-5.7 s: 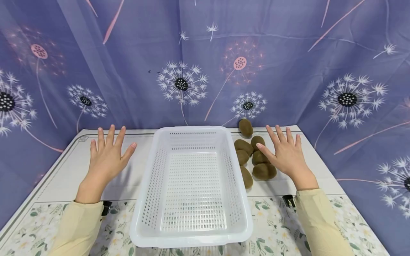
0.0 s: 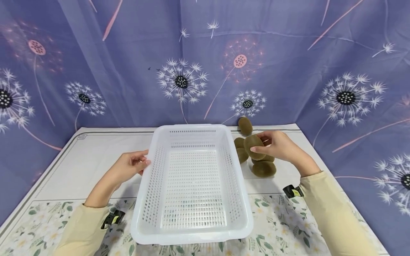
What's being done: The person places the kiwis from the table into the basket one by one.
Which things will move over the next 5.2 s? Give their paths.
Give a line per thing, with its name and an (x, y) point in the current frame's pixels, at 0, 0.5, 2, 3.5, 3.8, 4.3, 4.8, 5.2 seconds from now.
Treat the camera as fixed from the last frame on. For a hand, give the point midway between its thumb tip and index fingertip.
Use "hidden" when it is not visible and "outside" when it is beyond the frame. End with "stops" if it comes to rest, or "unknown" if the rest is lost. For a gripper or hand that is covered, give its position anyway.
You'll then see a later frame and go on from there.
brown kiwi: (255, 147) (248, 130) (178, 127) (176, 156) stops
right hand: (255, 143) (249, 127) (180, 124) (177, 153) (180, 153) (182, 138) (203, 115) (227, 113)

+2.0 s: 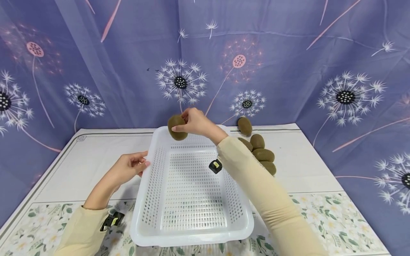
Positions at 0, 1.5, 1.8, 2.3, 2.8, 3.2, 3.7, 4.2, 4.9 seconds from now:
brown kiwi: (177, 127) (176, 156) stops
right hand: (179, 124) (176, 154) (180, 154) (182, 138) (202, 116) (226, 113) (247, 125) (261, 138) (265, 148)

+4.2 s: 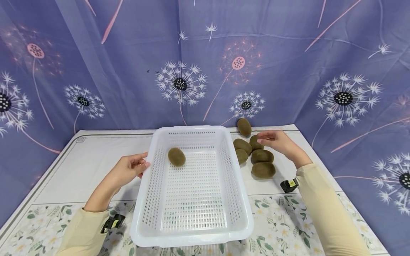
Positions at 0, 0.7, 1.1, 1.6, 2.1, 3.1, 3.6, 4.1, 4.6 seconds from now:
brown kiwi: (262, 156) (262, 156) (262, 156) (263, 156) (265, 150) (254, 133) (242, 122) (220, 114) (201, 117)
right hand: (260, 139) (264, 149) (264, 154) (265, 155) (268, 148) (258, 129) (246, 118) (225, 112) (204, 114)

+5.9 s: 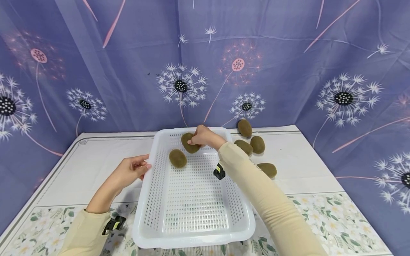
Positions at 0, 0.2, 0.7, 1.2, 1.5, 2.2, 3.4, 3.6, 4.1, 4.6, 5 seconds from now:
brown kiwi: (190, 143) (191, 146) (195, 155) stops
right hand: (193, 143) (194, 144) (196, 151) (198, 152) (197, 147) (212, 116) (261, 133) (260, 138) stops

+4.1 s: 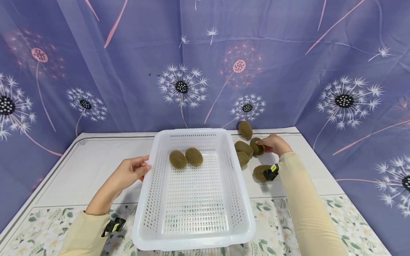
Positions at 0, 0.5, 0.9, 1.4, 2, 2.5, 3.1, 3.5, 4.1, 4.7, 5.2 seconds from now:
brown kiwi: (257, 146) (257, 146) (258, 142) (256, 136) (247, 124) (229, 118) (206, 123) (191, 131) (176, 148) (171, 161) (170, 172)
right hand: (261, 144) (261, 144) (262, 141) (260, 136) (250, 121) (233, 115) (209, 120) (193, 129) (179, 147) (174, 161) (172, 170)

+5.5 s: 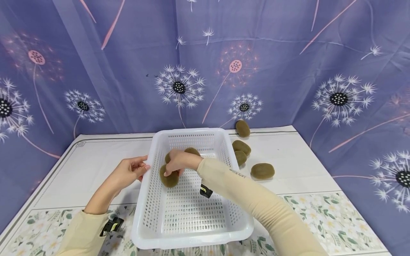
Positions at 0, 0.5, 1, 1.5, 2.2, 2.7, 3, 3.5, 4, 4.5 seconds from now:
right hand: (170, 172) (170, 173) (173, 171) (174, 165) (190, 137) (225, 125) (238, 128) (242, 135) (240, 142) (240, 143)

